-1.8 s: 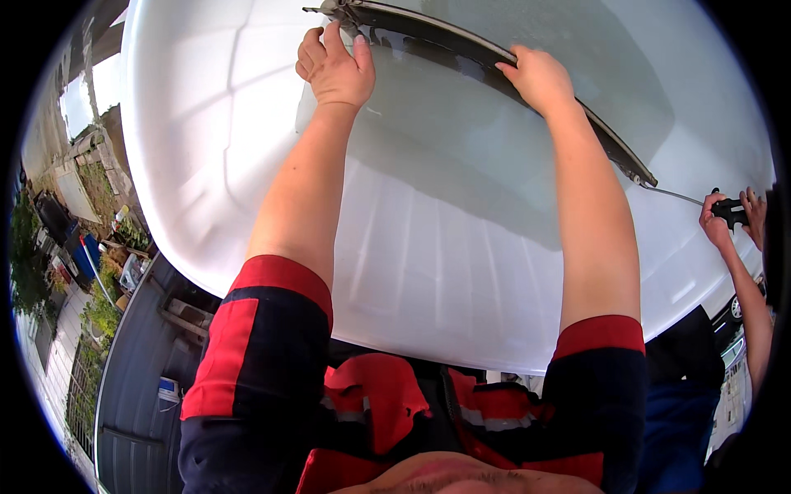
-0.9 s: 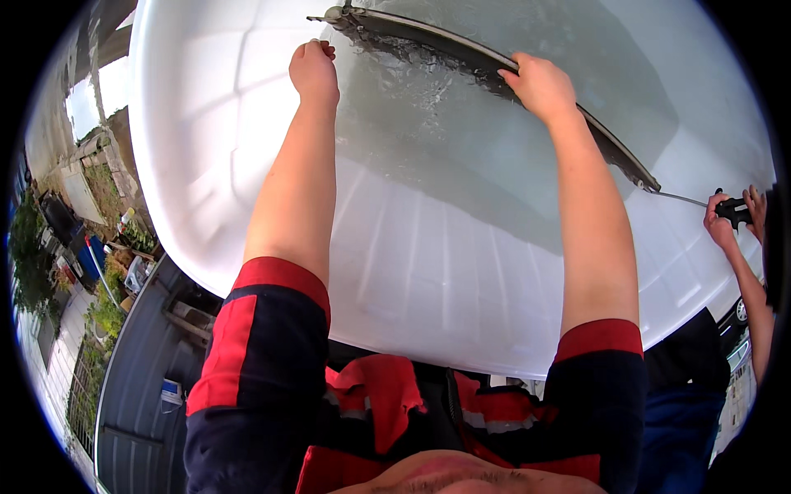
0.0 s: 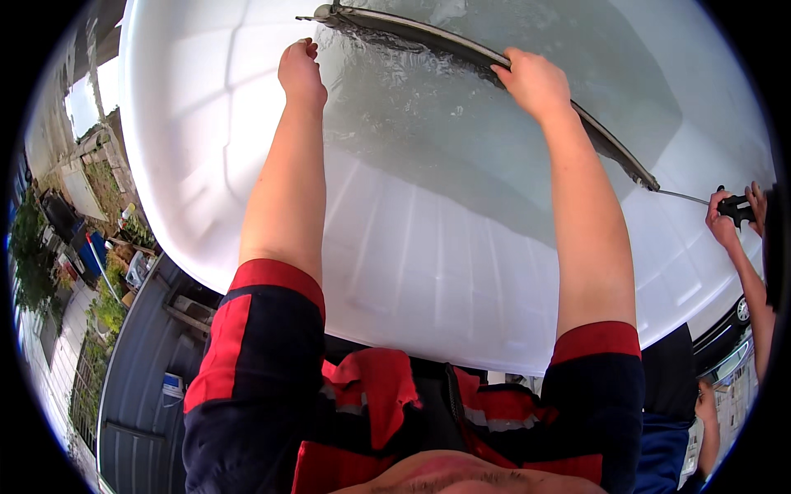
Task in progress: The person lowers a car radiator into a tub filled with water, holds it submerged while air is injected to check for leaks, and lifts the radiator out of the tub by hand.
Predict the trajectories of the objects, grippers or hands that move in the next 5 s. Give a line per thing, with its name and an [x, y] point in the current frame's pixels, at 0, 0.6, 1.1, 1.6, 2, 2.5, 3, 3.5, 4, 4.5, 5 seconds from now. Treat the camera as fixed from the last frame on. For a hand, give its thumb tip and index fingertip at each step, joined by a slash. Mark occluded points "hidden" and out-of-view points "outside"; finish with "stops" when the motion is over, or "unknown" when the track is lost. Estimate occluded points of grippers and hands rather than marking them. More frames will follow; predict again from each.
dark finned metal car radiator: [487, 64] [478, 59] [483, 54] [489, 58] [491, 57] [558, 89] [620, 131] [596, 113] [613, 119] [621, 124] [628, 142]
left hand: [302, 43]/[311, 37] [351, 95]/[352, 99] [341, 38]/[351, 35] [384, 53]/[397, 50] [349, 50]/[353, 52] [551, 49]/[552, 33] [585, 77]/[567, 74] [560, 53]/[542, 48] [566, 64]/[553, 53] [558, 57]/[546, 40] [554, 28]/[544, 10]
right hand: [500, 67]/[514, 68] [492, 59]/[507, 59] [499, 59]/[513, 59] [504, 61]/[516, 62] [507, 61]/[519, 61] [554, 82]/[553, 79] [611, 121]/[616, 109] [644, 200]/[643, 194] [649, 177]/[654, 169] [659, 190]/[665, 185] [659, 231]/[662, 232]

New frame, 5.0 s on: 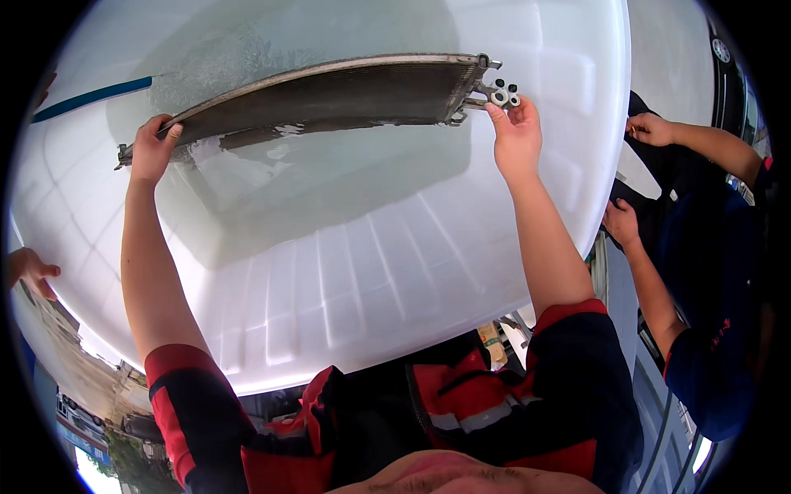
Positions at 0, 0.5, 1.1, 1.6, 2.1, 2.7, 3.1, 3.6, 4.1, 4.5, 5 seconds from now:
dark finned metal car radiator: [311, 99] [317, 115] [327, 108] [303, 114] [280, 138] [272, 137] [297, 153] [281, 167] stops
left hand: [180, 126]/[171, 119] [218, 79]/[196, 63] [306, 249]/[298, 231] [414, 318]/[397, 288] [422, 322]/[408, 304] [419, 330]/[406, 314] [418, 332]/[408, 313] [416, 333]/[403, 316] [415, 331]/[400, 314] [418, 330]/[402, 321] [418, 335]/[406, 315]
right hand: [489, 106]/[503, 99] [489, 156]/[499, 144] [501, 118]/[501, 121] [489, 106]/[479, 97] [461, 100]/[449, 95] [439, 55]/[430, 61] [480, 84]/[470, 90] [428, 85]/[418, 87] [431, 96]/[419, 93] [413, 104]/[418, 99] [414, 105]/[421, 101]

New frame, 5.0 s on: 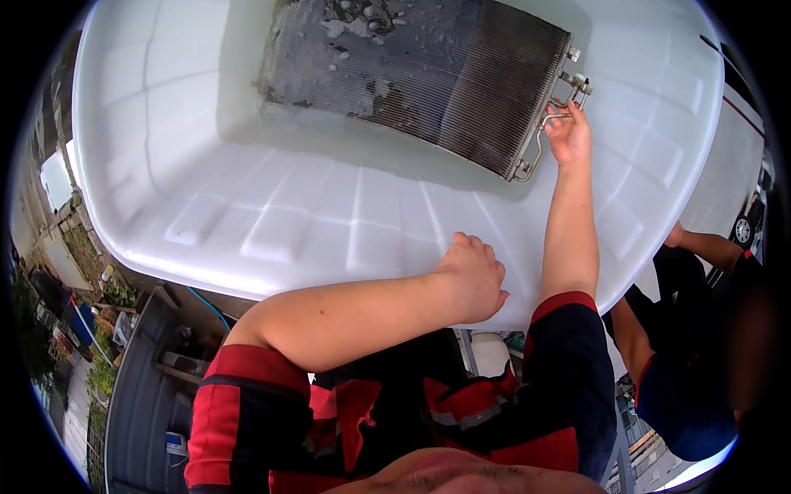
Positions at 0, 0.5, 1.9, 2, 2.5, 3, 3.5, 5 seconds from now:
left hand: [502, 296]/[483, 275] [499, 292]/[481, 271] [501, 291]/[483, 277] [501, 291]/[483, 276] [505, 291]/[487, 274] [503, 292]/[486, 269] [504, 296]/[485, 277] [485, 300]/[468, 279]
right hand: [570, 102]/[571, 105] [570, 101]/[571, 104] [572, 101]/[571, 102] [572, 101]/[571, 102] [573, 99]/[572, 101] [570, 99]/[571, 103] [571, 100]/[570, 103] [588, 102]/[582, 90]

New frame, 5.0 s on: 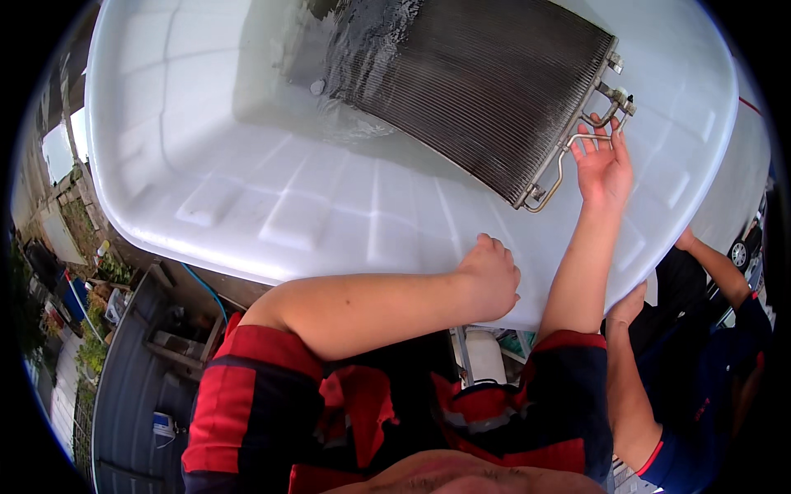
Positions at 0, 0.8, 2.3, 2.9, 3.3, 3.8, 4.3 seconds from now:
dark finned metal car radiator: [455, 72] [474, 88] [463, 84] stops
right hand: [615, 133]/[610, 121] [643, 162]/[631, 125] [615, 144]/[605, 139] [612, 142]/[603, 142] stops

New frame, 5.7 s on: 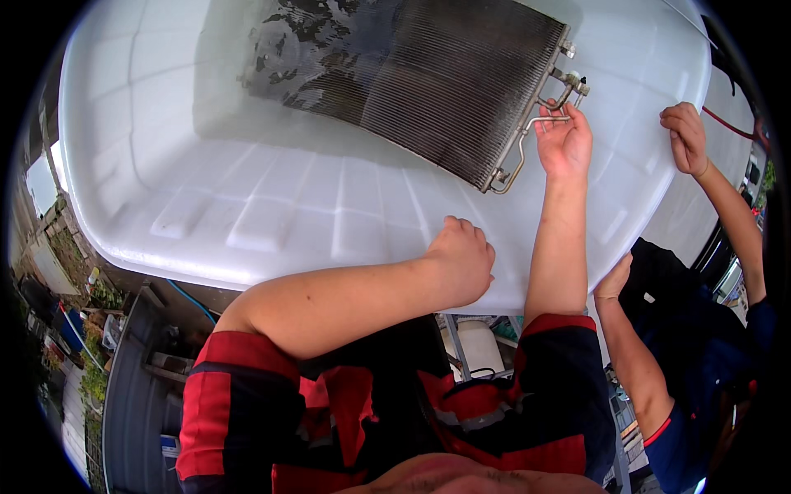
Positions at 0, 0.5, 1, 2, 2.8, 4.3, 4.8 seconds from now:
dark finned metal car radiator: [405, 64] [407, 64] [413, 65] [319, 42] [345, 44] [373, 44] [379, 55]
left hand: [486, 279]/[474, 257] [488, 279]/[468, 261] [493, 280]/[474, 258] [400, 284]/[382, 255] [423, 260]/[405, 235] [440, 228]/[456, 194] [427, 235]/[446, 204]
right hand: [569, 105]/[564, 103] [569, 104]/[563, 102] [572, 103]/[566, 102] [505, 47]/[502, 50] [515, 56]/[511, 57] [543, 62]/[539, 67] [543, 69]/[539, 76]

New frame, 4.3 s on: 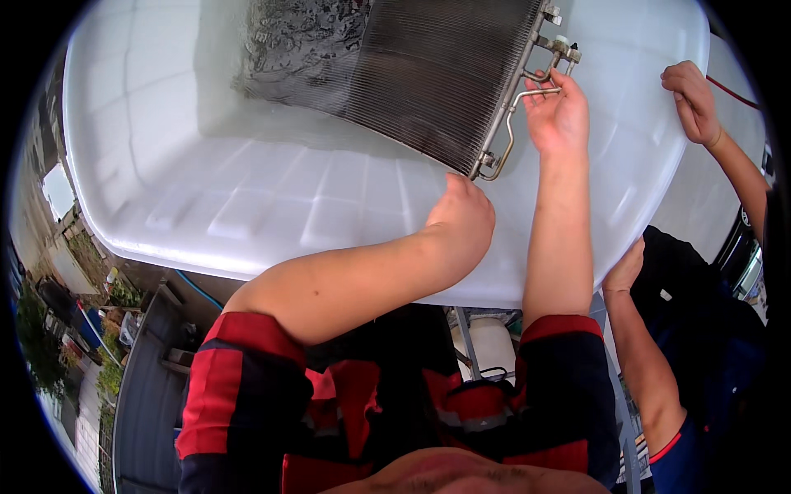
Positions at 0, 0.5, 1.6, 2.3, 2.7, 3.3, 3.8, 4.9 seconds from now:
dark finned metal car radiator: [389, 56] [396, 66] [395, 66] [384, 62] [377, 63] [374, 49] [373, 48] [370, 54]
left hand: [459, 233]/[474, 199] [447, 239]/[464, 208] [450, 228]/[470, 196] [446, 233]/[467, 201] [440, 234]/[462, 198] [450, 244]/[473, 205] [453, 233]/[469, 198] [438, 242]/[467, 202]

